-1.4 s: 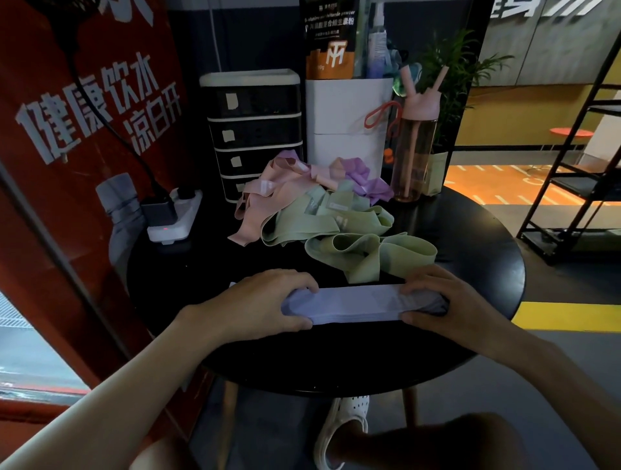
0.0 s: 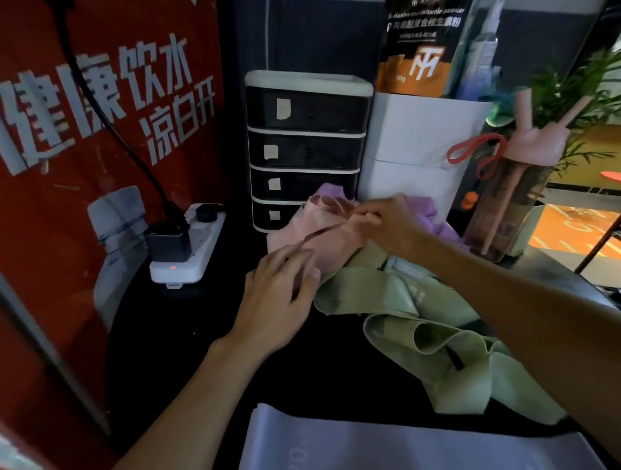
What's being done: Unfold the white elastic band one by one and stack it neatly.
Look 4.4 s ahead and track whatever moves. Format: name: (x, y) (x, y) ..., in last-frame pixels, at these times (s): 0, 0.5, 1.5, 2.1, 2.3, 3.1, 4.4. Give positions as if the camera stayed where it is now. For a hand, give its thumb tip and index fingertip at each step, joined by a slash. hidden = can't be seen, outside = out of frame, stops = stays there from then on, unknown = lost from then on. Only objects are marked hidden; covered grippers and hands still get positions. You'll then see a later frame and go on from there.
single white elastic band: hidden (295, 247) (333, 241) (319, 230) (304, 247) (297, 222) (288, 299)
bunch of pink elastic bands: (320, 235) (401, 240) (413, 224) (419, 220) (407, 219) (384, 230) hidden
left hand: (315, 269)/(316, 250) (324, 277)/(325, 254) (328, 266)/(318, 239) (287, 211)/(292, 212) (281, 232)/(284, 221) (291, 165)/(299, 171) (295, 106)/(315, 114)
right hand: (355, 224)/(347, 224) (422, 220)/(427, 204) (384, 253)/(381, 235) (408, 239)/(403, 236) (406, 231)/(409, 235) (364, 220)/(372, 221) (353, 232)/(363, 245)

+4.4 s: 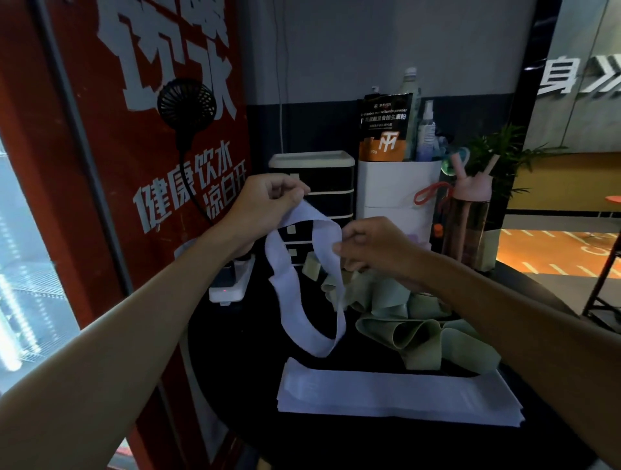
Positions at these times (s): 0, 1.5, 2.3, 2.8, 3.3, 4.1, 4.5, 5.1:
stack of white elastic bands: (398, 395) (398, 395) (398, 395) (398, 395) (398, 395) (401, 397) (462, 361) (462, 361)
single white elastic band: (301, 281) (348, 279) (364, 283) (386, 355) (395, 393) hidden hidden hidden
left hand: (299, 189)/(309, 192) (334, 203)/(347, 197) (339, 292)/(342, 282) (319, 341)/(322, 334) (318, 373)/(320, 372) (353, 417)/(365, 372) (347, 313)/(343, 302) (338, 288)/(345, 282)
right hand: (334, 248)/(339, 254) (358, 209)/(365, 176) (447, 223)/(451, 210) (490, 344)/(479, 342) (491, 383)/(483, 387) (481, 422)/(464, 384) (427, 330)/(422, 313) (343, 285)/(339, 278)

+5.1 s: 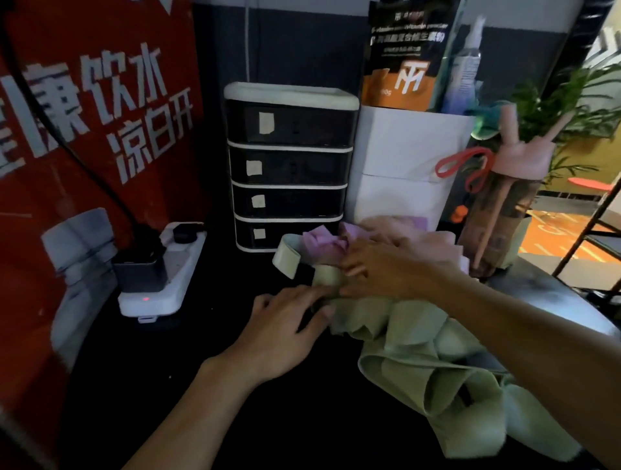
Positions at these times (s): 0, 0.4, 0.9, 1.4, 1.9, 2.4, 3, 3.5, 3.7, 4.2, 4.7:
bunch of green elastic bands: (427, 354) (436, 331) (436, 352) (452, 326) (453, 342) (470, 316) (459, 350) (497, 367) (482, 352) (438, 255) (421, 277)
bunch of pink elastic bands: (417, 242) (417, 242) (499, 308) (522, 337) stops
bunch of purple elastic bands: (325, 242) (325, 242) (325, 242) (325, 242) (346, 245) (356, 253) (339, 259) (301, 250) stops
pale green elastic band: (289, 254) (289, 254) (289, 254) (289, 254) (289, 254) (257, 248) (266, 252) stops
left hand: (331, 306)/(337, 287) (334, 308)/(337, 276) (345, 311)/(356, 305) (338, 306)/(340, 284) (385, 269)/(394, 247) (341, 265)/(338, 237) (387, 298)/(369, 273) (472, 421)/(460, 318) (464, 412)/(470, 329) (398, 247)/(407, 222) (383, 272)/(392, 256)
right hand: (336, 296)/(329, 281) (431, 254)/(447, 257) (358, 296)/(346, 248) (444, 257)/(446, 231) (405, 283)/(404, 267) (491, 241)/(480, 220) (488, 388)/(433, 309) (548, 429)/(464, 306) (494, 392)/(454, 312) (436, 269)/(441, 209) (450, 262)/(445, 227)

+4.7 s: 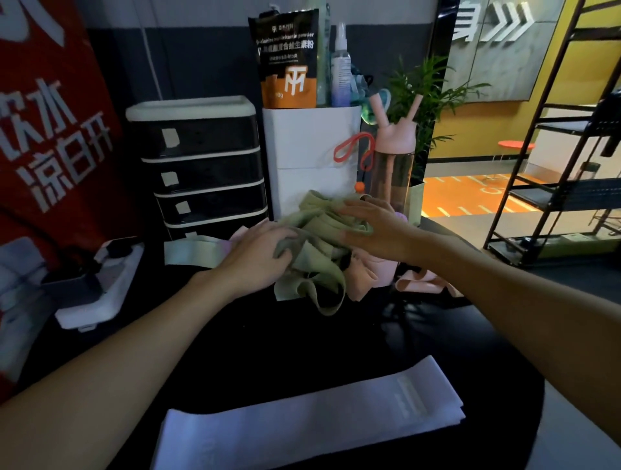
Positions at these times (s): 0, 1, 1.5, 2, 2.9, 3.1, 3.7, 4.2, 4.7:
stack of white elastic bands: (310, 424) (311, 407) (313, 411) (317, 378) (312, 365) (308, 387) (296, 396) (188, 313) (182, 260)
left hand: (288, 249)/(298, 235) (224, 439)/(191, 434) (213, 453)/(195, 451) (218, 429)/(220, 408) (183, 397)/(164, 353) (187, 411)/(162, 369) (222, 325)/(204, 217) (196, 352)/(176, 307) (166, 333)/(166, 316)
right hand: (338, 232)/(336, 204) (406, 411)/(403, 403) (416, 406)/(406, 383) (420, 386)/(406, 346) (411, 349)/(407, 315) (407, 382)/(407, 366) (236, 340)/(220, 293) (137, 155)/(127, 151) (158, 178)/(138, 156)

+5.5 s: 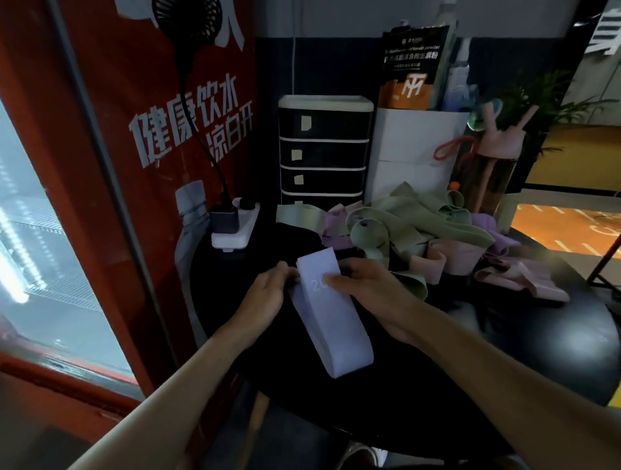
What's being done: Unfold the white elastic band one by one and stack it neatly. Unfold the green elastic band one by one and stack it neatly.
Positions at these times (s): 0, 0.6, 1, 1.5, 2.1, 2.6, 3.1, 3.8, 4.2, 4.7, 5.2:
stack of white elastic bands: (335, 318) (322, 316) (325, 324) (317, 314) (332, 319) (346, 319) (351, 316) (255, 259) (238, 260) (223, 263) (231, 275)
left hand: (287, 263)/(308, 275) (310, 284)/(307, 283) (299, 290)/(306, 277) (291, 303)/(288, 278) (313, 327)/(316, 269) (325, 325)/(332, 273) (305, 316)/(321, 289) (248, 232)/(233, 224) (244, 248)/(235, 240) (240, 290)/(244, 270) (248, 285)/(252, 270)
right hand: (326, 276)/(321, 276) (326, 314)/(343, 333) (313, 329)/(325, 323) (331, 323)/(338, 297) (336, 326)/(328, 272) (340, 324)/(335, 268) (361, 326)/(369, 302) (263, 279)/(280, 275) (242, 301)/(261, 265) (238, 312)/(251, 276) (252, 314)/(262, 273)

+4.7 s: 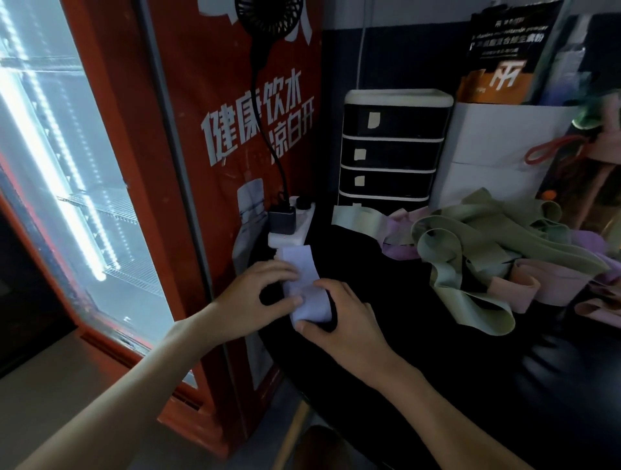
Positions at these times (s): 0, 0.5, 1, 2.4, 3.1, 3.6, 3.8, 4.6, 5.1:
single green elastic band: (466, 298) (466, 298) (470, 300) (506, 226) (497, 272) (510, 271) (543, 269) (499, 367) (503, 369)
left hand: (300, 299)/(302, 276) (310, 295)/(312, 278) (439, 294)/(437, 286) (522, 149)/(543, 139) (495, 142)/(503, 145) (531, 174)/(522, 156) (512, 332)/(509, 297) (442, 343)/(447, 340) (462, 370)/(463, 360)
right hand: (296, 322)/(310, 283) (311, 326)/(322, 282) (484, 317)/(489, 300) (518, 203)/(513, 195) (519, 229)/(519, 195) (544, 197)/(533, 205) (608, 188)/(600, 171) outside (587, 387)/(587, 386)

